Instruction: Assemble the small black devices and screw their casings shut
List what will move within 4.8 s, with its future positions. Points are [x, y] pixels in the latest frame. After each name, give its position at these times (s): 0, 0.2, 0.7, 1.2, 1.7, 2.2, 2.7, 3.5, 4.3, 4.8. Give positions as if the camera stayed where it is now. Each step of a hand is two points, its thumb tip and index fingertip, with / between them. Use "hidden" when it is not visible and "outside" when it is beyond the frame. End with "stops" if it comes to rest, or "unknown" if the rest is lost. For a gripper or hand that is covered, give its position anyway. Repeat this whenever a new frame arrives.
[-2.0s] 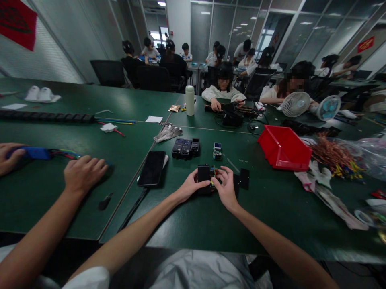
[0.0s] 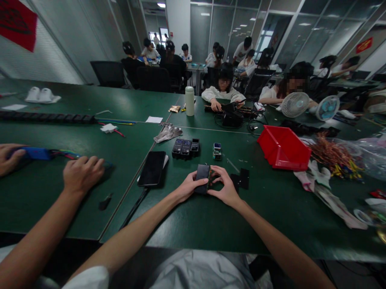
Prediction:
left hand: [208, 180]/[210, 173] [209, 180]/[211, 173] [207, 177]/[209, 174] [208, 179]/[211, 176] [209, 180]/[212, 177] [208, 179]/[211, 173] [208, 179]/[210, 172] [208, 179]/[210, 172] [213, 187]/[213, 179] [213, 187]/[213, 179]
right hand: [208, 190]/[211, 168] [209, 190]/[211, 168] [208, 192]/[211, 168] [208, 191]/[210, 170] [207, 192]/[209, 170] [210, 187]/[214, 167] [209, 189]/[213, 169] [209, 188]/[210, 171] [216, 177]/[215, 167] [216, 177]/[215, 168]

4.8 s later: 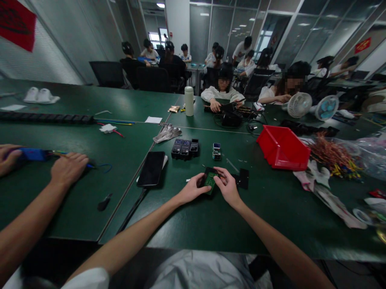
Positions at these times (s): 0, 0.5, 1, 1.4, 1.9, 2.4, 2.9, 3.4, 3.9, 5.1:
left hand: [212, 187]/[212, 179] [212, 187]/[211, 177] [212, 188]/[210, 178] [212, 189]/[210, 177] [211, 188]/[210, 175] [212, 188]/[211, 175] [212, 189]/[212, 176] [212, 187]/[211, 175] [212, 187]/[211, 175] [209, 181]/[210, 175]

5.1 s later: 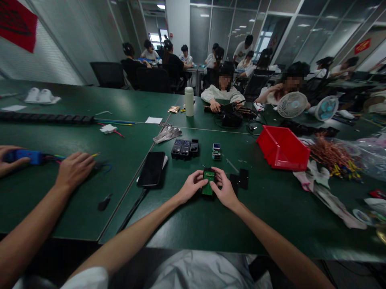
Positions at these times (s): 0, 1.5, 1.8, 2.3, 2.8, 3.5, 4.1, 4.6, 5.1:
left hand: [208, 181]/[210, 175] [206, 179]/[207, 174] [204, 177]/[205, 171] [203, 175]/[203, 170] [202, 173]/[203, 166] [206, 177]/[206, 168] [207, 180]/[208, 170] [208, 179]/[209, 170] [204, 175]/[205, 170]
right hand: [211, 183]/[212, 168] [210, 185]/[212, 168] [209, 186]/[211, 169] [209, 185]/[212, 168] [218, 175]/[224, 164] [215, 177]/[219, 165] [217, 177]/[216, 171] [217, 177]/[216, 172] [220, 174]/[218, 169]

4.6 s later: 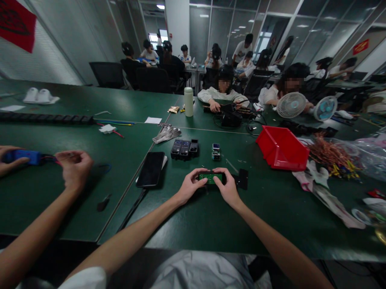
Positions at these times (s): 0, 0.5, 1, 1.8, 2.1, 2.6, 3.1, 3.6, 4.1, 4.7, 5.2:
flat black casing cover: hidden hidden [233, 186] [225, 173] [224, 176] [225, 178] [222, 171] [217, 173] [215, 174] [206, 176] [207, 177]
flat black casing cover: [243, 179] [243, 179] hidden hidden hidden [234, 166] [233, 168] stops
left hand: [207, 179]/[208, 171] [203, 175]/[205, 170] [197, 171]/[200, 166] [198, 171]/[200, 167] [198, 171]/[200, 167] [198, 171]/[201, 167] [199, 172]/[201, 168] [201, 174]/[202, 169] [200, 172]/[202, 169] stops
right hand: [217, 177]/[215, 172] [219, 174]/[217, 169] [228, 178]/[230, 176] [226, 178]/[226, 171] [224, 181]/[228, 174] [222, 184]/[227, 178] [224, 172]/[227, 173] [220, 176]/[215, 171] [220, 178]/[216, 168] [211, 186]/[210, 176] [210, 186]/[206, 180]

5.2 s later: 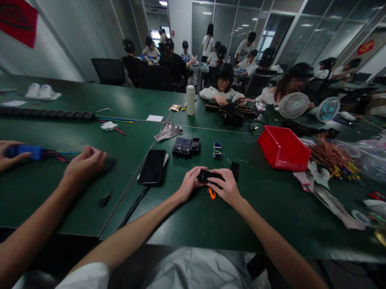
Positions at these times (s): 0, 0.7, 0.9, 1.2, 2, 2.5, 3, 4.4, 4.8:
black device casing with green circuit board: [209, 178] [209, 178] [209, 178] [209, 178] [207, 176] [205, 177] [202, 180] stops
left hand: [200, 170]/[206, 169] [205, 175]/[207, 170] [205, 175]/[207, 170] [205, 174]/[207, 170] [203, 173]/[204, 164] [207, 179]/[204, 164] stops
right hand: [211, 184]/[208, 179] [212, 184]/[207, 179] [212, 183]/[207, 179] [212, 183]/[209, 176] [218, 179]/[215, 170] [209, 189]/[212, 170] [206, 198]/[209, 172] [206, 198]/[206, 172] [208, 192]/[207, 172]

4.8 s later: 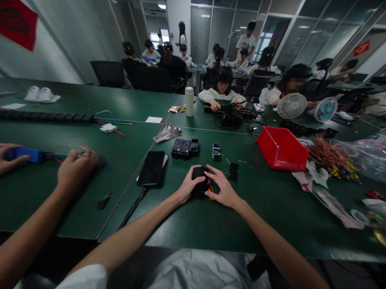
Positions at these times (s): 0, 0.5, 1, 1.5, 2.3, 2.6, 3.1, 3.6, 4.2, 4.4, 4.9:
orange and black screwdriver: [210, 188] [210, 187] [219, 175] [230, 162] [224, 166] stops
left hand: [205, 177]/[202, 166] [201, 174]/[200, 164] [201, 173]/[199, 164] [201, 174]/[197, 164] stops
right hand: [206, 193]/[206, 173] [207, 196]/[207, 179] [219, 176]/[219, 171] [239, 164]/[242, 159] [233, 166]/[235, 161] [233, 167]/[234, 161] [233, 166]/[235, 162] [233, 167]/[235, 161] [234, 167]/[234, 162] [234, 167]/[234, 164] [232, 167]/[232, 165]

